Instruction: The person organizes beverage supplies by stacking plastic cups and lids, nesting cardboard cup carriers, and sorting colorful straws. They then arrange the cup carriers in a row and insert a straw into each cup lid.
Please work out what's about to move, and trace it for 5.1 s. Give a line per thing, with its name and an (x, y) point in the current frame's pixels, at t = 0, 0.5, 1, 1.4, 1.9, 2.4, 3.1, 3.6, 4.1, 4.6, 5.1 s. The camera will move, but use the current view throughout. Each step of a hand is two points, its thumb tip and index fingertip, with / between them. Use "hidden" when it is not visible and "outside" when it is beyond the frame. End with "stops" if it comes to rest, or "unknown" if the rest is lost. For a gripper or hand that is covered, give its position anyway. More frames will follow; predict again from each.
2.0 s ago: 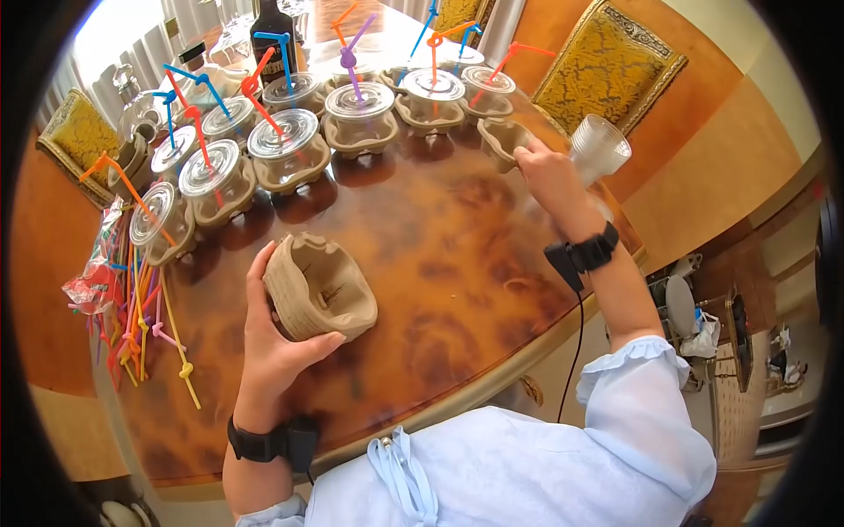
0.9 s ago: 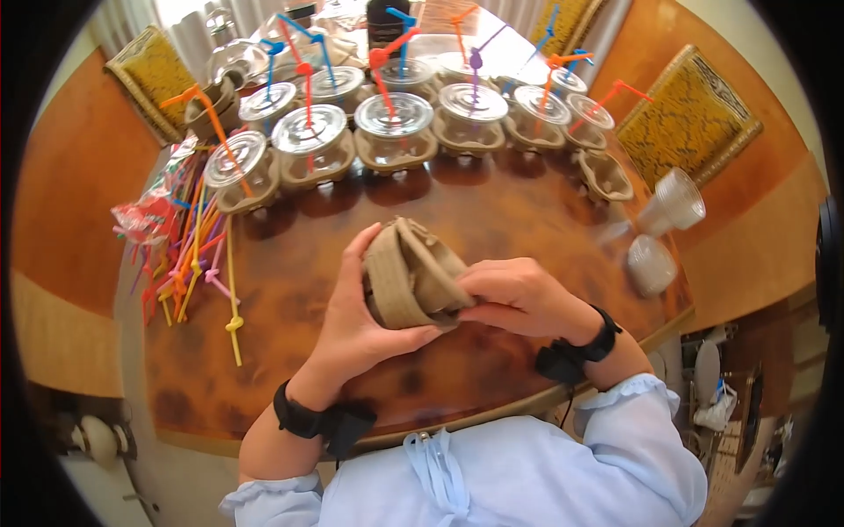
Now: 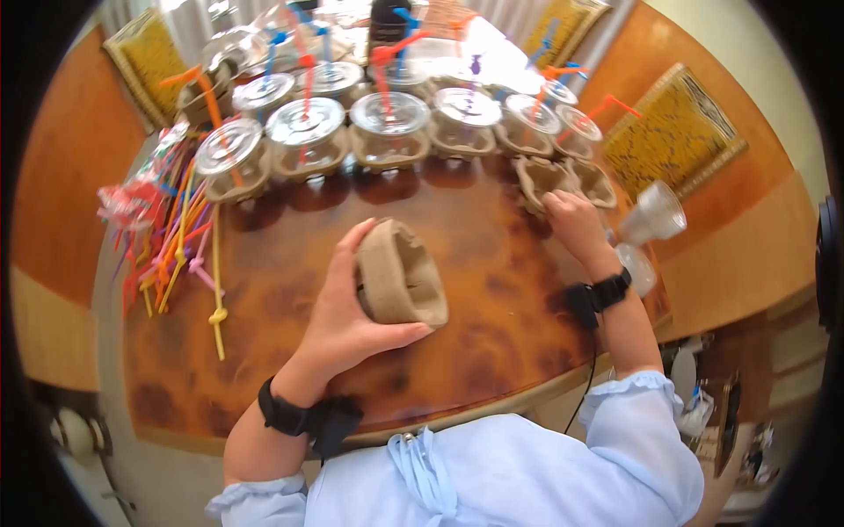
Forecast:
stack of cardboard cup carriers: (400, 277) (375, 289) (358, 284) (324, 278) (313, 268) (350, 291) (367, 279) (378, 270) (385, 280) (386, 272) (376, 279)
cardboard cup carrier: hidden hidden hidden hidden hidden hidden hidden hidden (423, 258) (483, 180) (483, 182)
left hand: (425, 329)/(377, 223) (408, 342)/(363, 231) (388, 341)/(343, 230) (354, 333)/(307, 221) (345, 322)/(298, 218) (376, 350)/(346, 229) unknown
right hand: (548, 214)/(548, 201) (377, 218)/(354, 204) (316, 205)/(294, 182) (269, 237)/(234, 218) (265, 231)/(235, 197) (395, 203)/(381, 187) (450, 165)/(453, 157) (430, 283)/(416, 258) (458, 289)/(457, 269) (494, 210)/(489, 205) (419, 338)/(396, 311)

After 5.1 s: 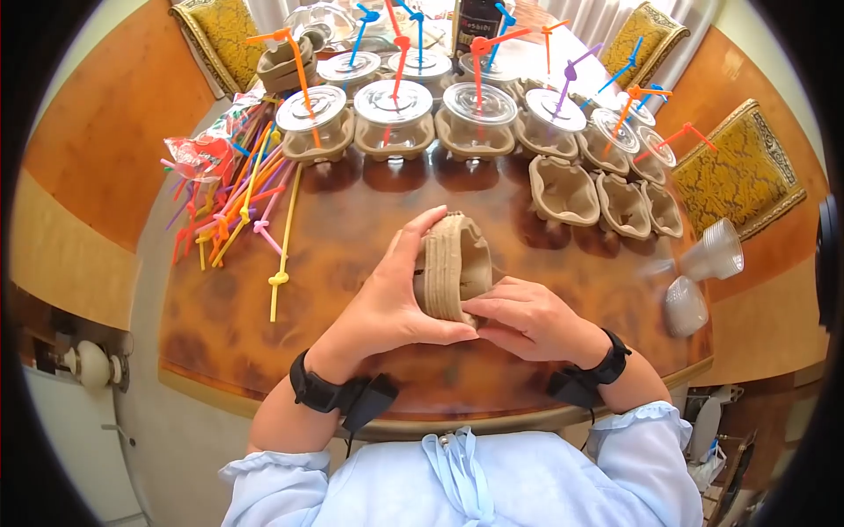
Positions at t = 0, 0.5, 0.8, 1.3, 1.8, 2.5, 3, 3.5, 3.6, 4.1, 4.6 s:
stack of cardboard cup carriers: (454, 269) (445, 265) (416, 260) (378, 260) (352, 261) (314, 258) (278, 231) (283, 249) (268, 253) (154, 242) (164, 236)
cardboard cup carrier: hidden hidden (471, 250) (482, 192) stops
cardboard cup carrier: hidden hidden hidden hidden hidden (359, 231) (382, 194) (396, 189) stops
cardboard cup carrier: hidden hidden hidden hidden hidden hidden hidden hidden (290, 241) (270, 238) (291, 204)
left hand: (471, 330)/(442, 212) (466, 322)/(434, 207) (447, 298)/(413, 197) (380, 280)/(359, 199) (357, 299)/(337, 199) (315, 274)/(307, 201) (266, 236)/(251, 196) (293, 294)/(264, 191) (284, 292)/(254, 192) (141, 254)/(137, 248) (149, 254)/(139, 245)
right hand: (482, 335)/(466, 305) (472, 327)/(460, 298) (492, 291)/(487, 270) (492, 230)/(488, 225) (396, 325)/(380, 284) (402, 252)/(382, 225) (399, 228)/(398, 225) (331, 313)/(312, 273) (330, 296)/(311, 264) (306, 265)/(302, 261) (303, 237)/(303, 233)

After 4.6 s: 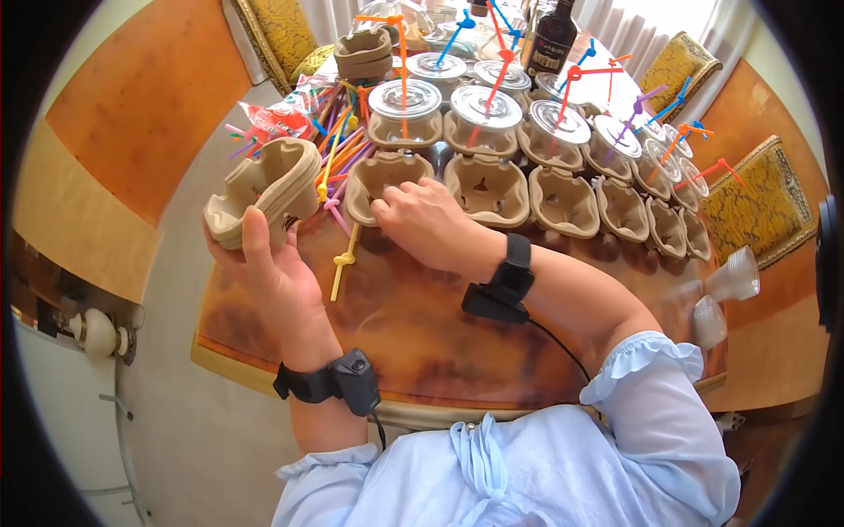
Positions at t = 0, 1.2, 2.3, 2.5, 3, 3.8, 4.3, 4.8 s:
stack of cardboard cup carriers: (265, 192) (521, 289) (623, 328) (624, 328) (625, 338) (621, 359) stops
stack of clear plastic cups: (733, 275) (733, 275) (733, 275) (733, 275) (733, 274) (771, 256) (580, 274) (577, 282)
left hand: (244, 210)/(215, 202) (528, 344)/(484, 213) (621, 376)/(628, 288) (624, 378)/(629, 289) (616, 391)/(631, 303) (611, 395)/(634, 322) (618, 334)/(592, 223) (616, 324)/(594, 227)
right hand: (396, 222)/(397, 218) (563, 359)/(565, 320) (673, 264)/(677, 248) (680, 268)/(684, 256) (744, 289)/(748, 283) (780, 293)/(781, 288) (636, 326)/(634, 307) (663, 295)/(670, 287)

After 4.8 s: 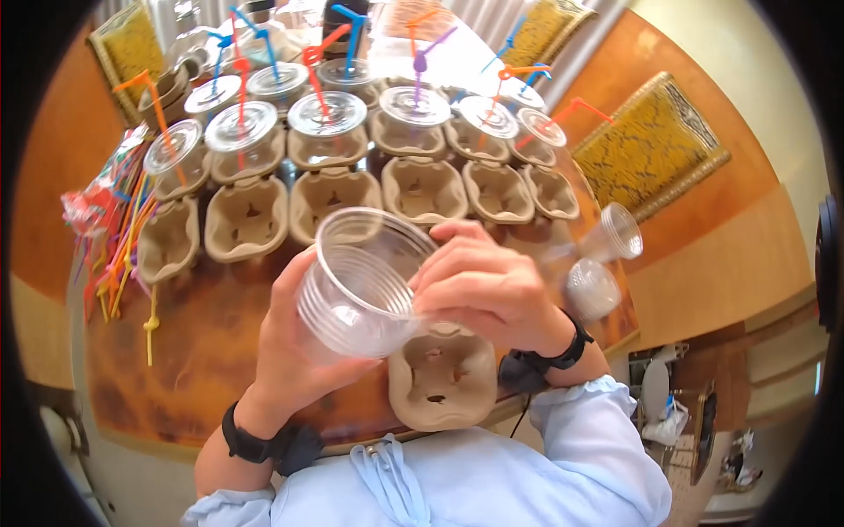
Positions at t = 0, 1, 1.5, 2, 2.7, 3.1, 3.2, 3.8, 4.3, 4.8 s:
stack of clear plastic cups: (353, 300) (351, 300) (346, 301) (344, 298) (323, 296) (325, 296) (323, 296) (284, 303) (256, 312) (237, 323)
clear plastic cup: (376, 267) (569, 181) stops
clear plastic cup: hidden hidden (421, 241) (508, 169) (513, 171) stops
clear plastic cup: hidden hidden hidden hidden hidden hidden hidden (337, 170) (333, 188) (338, 185)
left hand: (377, 357)/(315, 245) (371, 354)/(310, 241) (368, 354)/(310, 246) (365, 352)/(306, 243) (348, 347)/(280, 242) (348, 348)/(279, 245) (346, 349)/(277, 242) (306, 352)/(234, 241) (269, 358)/(212, 257) (242, 375)/(199, 263)
right hand: (433, 314)/(434, 304) (472, 304)/(458, 259) (477, 255)/(479, 245) (516, 183)/(519, 171) (452, 204)/(448, 200) (449, 191)/(443, 178) (436, 208)/(426, 179) (389, 217)/(381, 207) (358, 216)/(340, 193) (258, 321)/(244, 312)

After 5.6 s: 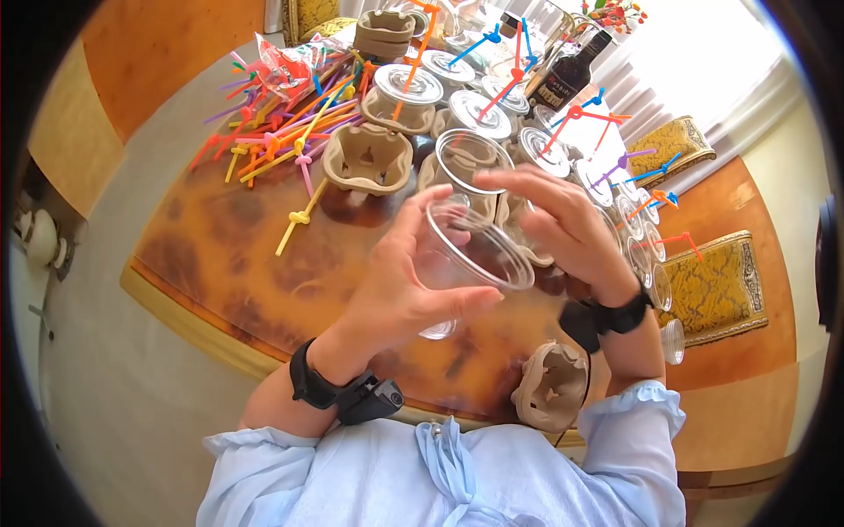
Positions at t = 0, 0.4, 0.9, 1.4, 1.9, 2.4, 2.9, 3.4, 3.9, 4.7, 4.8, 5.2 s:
stack of cardboard cup carriers: (551, 386) (551, 386) (551, 386) (551, 386) (540, 373) (531, 371) (535, 375) (525, 382) stops
stack of clear plastic cups: (471, 254) (427, 79) (368, 136) (385, 135) stops
stack of clear plastic lids: (650, 374) (650, 374) (650, 374) (650, 374) (650, 374) (640, 372) (643, 372) (648, 325) (553, 294) (532, 291) (535, 290) (538, 295)
clear plastic lid: hidden hidden hidden hidden hidden hidden hidden hidden hidden (565, 304) (576, 299) (691, 281)
left hand: (496, 301)/(451, 191) (375, 188)/(383, 171) (400, 194)/(405, 184) (470, 255)/(479, 240) (540, 383)/(539, 308) (547, 385)/(548, 316) (546, 392)/(553, 325) (586, 303)/(574, 271) (547, 289)/(559, 266) (507, 263)/(540, 262) (519, 259)/(546, 254) (543, 272)/(551, 254)
right hand: (498, 226)/(486, 199) (469, 143)/(464, 125) (373, 166)/(376, 155) (619, 347)/(628, 287) (557, 426)/(577, 377) (629, 368)/(662, 364) (631, 375)/(660, 369) (632, 368)/(659, 298) (555, 378)/(564, 264) (589, 361)/(574, 261) (605, 358)/(598, 258) (678, 288)/(696, 272)

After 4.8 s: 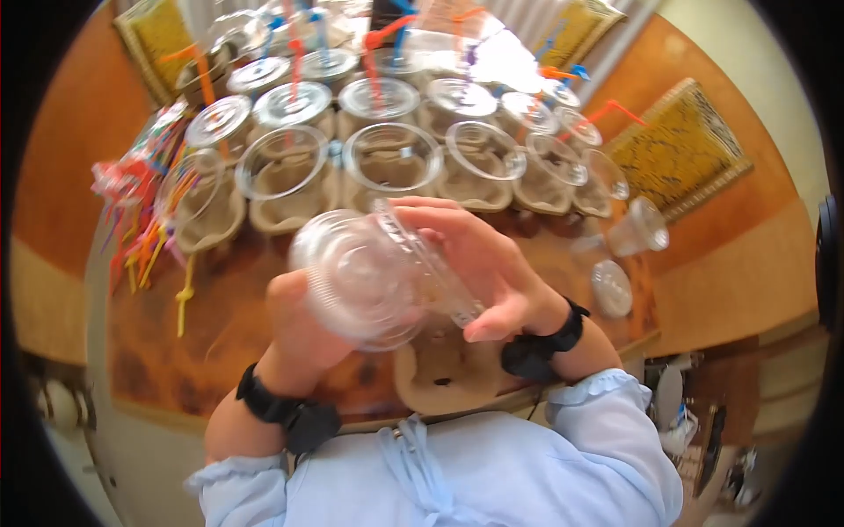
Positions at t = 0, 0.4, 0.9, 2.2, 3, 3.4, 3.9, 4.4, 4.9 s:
stack of clear plastic lids: (359, 279) (381, 281) (388, 285) (354, 286) (361, 283) (364, 280) (380, 281) (394, 289) (393, 306)
clear plastic lid: (426, 263) (638, 154) (607, 167) (605, 174) stops
clear plastic lid: hidden hidden hidden hidden (569, 142) (552, 153) (552, 159) (555, 160) (595, 173)
left hand: (291, 267)/(372, 224) (308, 275)/(386, 218) (311, 279)/(384, 219) (307, 279)/(382, 219) (318, 290)/(383, 220) (320, 292)/(382, 220) (327, 288)/(388, 222) (318, 282)/(390, 227) (281, 314)/(361, 248)
right hand: (469, 341)/(415, 204) (617, 170)/(636, 141) (595, 182)/(607, 160) (595, 178)/(613, 137) (556, 174)/(567, 125) (545, 179)/(551, 140) (536, 186)/(537, 147) (534, 176)/(536, 146) (411, 379)/(357, 264)

